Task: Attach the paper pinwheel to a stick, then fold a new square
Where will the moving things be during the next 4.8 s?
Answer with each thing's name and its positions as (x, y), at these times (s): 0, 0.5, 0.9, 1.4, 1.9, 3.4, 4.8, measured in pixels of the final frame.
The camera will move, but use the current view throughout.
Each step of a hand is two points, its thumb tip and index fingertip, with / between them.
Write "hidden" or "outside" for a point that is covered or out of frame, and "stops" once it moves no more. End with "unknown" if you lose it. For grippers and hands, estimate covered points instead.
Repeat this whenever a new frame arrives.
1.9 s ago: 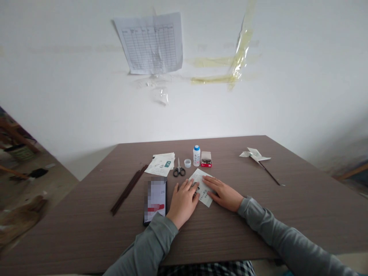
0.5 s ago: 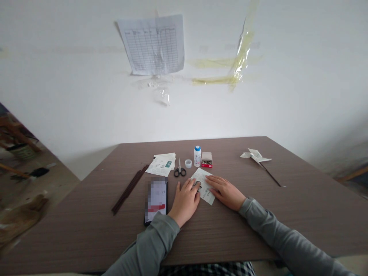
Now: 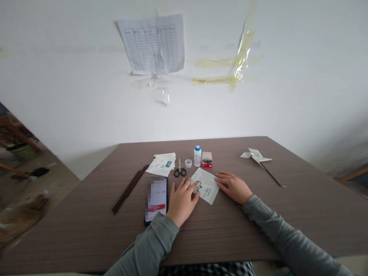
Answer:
left hand: (193, 193)/(197, 184) (193, 194)/(193, 184) (192, 194)/(197, 187) (194, 195)/(197, 188) (194, 192)/(197, 188) (188, 185)/(195, 182) (191, 183)/(195, 182)
right hand: (217, 183)/(211, 182) (218, 183)/(215, 184) (218, 185)/(211, 184) (212, 196)/(208, 185) (213, 198)/(209, 185) (216, 181)/(209, 178) (215, 182)/(209, 182)

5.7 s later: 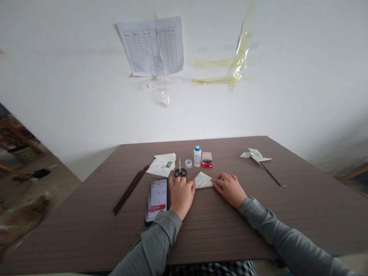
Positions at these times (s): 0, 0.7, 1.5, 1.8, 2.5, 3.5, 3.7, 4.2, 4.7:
left hand: (191, 184)/(194, 185) (196, 186)/(204, 181) (198, 185)/(203, 181) (198, 186)/(203, 181) (198, 186)/(203, 181) (198, 186)/(203, 181) (198, 186)/(203, 181) (202, 186)/(203, 181) (198, 187)/(200, 181)
right hand: (215, 183)/(209, 182) (214, 184)/(209, 184) (212, 182)/(210, 183) (208, 184)/(210, 182) (217, 183)/(219, 175) (229, 183)/(219, 173) (224, 181)/(214, 177) (209, 185)/(207, 179) (209, 186)/(204, 179)

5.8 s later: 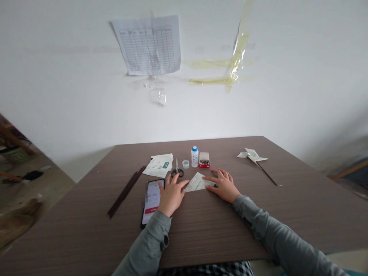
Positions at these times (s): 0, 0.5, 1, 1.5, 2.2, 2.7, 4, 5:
left hand: (180, 190)/(189, 182) (176, 189)/(182, 176) (192, 187)/(194, 183) (194, 188)/(194, 182) (192, 188)/(192, 180) (182, 188)/(189, 184) (194, 189)/(193, 186) (188, 190)/(191, 181)
right hand: (206, 186)/(202, 179) (207, 186)/(202, 178) (205, 186)/(201, 181) (202, 187)/(201, 180) (207, 187)/(205, 176) (216, 186)/(210, 182) (203, 188)/(202, 180) (212, 188)/(206, 181)

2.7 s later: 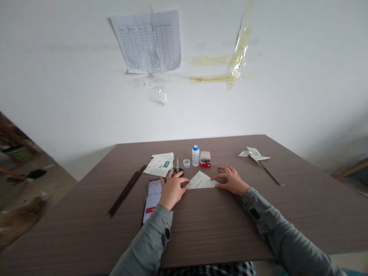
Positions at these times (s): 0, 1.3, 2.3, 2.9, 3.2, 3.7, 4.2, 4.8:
left hand: (183, 187)/(190, 183) (195, 188)/(194, 185) (190, 189)/(192, 180) (181, 190)/(187, 182) (180, 190)/(189, 180) (192, 190)/(195, 183) (196, 188)/(196, 181) (185, 190)/(187, 176)
right hand: (217, 185)/(212, 181) (205, 187)/(203, 179) (213, 187)/(207, 180) (225, 186)/(212, 180) (225, 187)/(212, 180) (208, 186)/(205, 181) (202, 188)/(201, 179) (214, 187)/(211, 176)

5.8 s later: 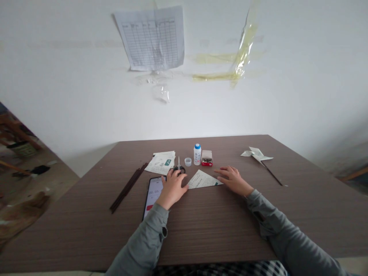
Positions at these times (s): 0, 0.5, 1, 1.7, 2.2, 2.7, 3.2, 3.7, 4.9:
printed paper square: (202, 180) (202, 180) (201, 180) (202, 179) (202, 179) (205, 187) (204, 184) stops
left hand: (185, 186)/(187, 177) (188, 189)/(191, 179) (188, 188)/(191, 180) (188, 188)/(191, 181) (186, 181)/(191, 175) (192, 188)/(192, 184) (191, 187)/(196, 181) (199, 190)/(200, 178) (195, 190)/(192, 177)
right hand: (219, 177)/(212, 172) (214, 182)/(209, 178) (213, 182)/(209, 178) (215, 181)/(210, 178) (214, 177)/(215, 183) unknown

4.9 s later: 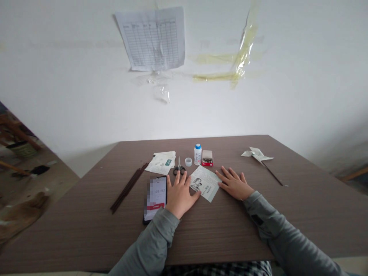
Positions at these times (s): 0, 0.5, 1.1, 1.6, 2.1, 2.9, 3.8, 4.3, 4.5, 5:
left hand: (196, 191)/(193, 178) (197, 190)/(201, 181) (197, 189)/(200, 179) (194, 188)/(193, 180) (192, 183)/(192, 178) (196, 186)/(198, 179) (193, 187)/(189, 178) (190, 187)/(189, 178) (188, 187)/(191, 180) (192, 188)/(196, 180)
right hand: (220, 183)/(213, 173) (213, 187)/(200, 178) (208, 188)/(199, 177) (214, 185)/(212, 172) (216, 183)/(212, 173) (208, 188)/(199, 178) (215, 185)/(214, 173) (215, 184)/(213, 179) (215, 183)/(215, 187) (214, 188)/(215, 190)

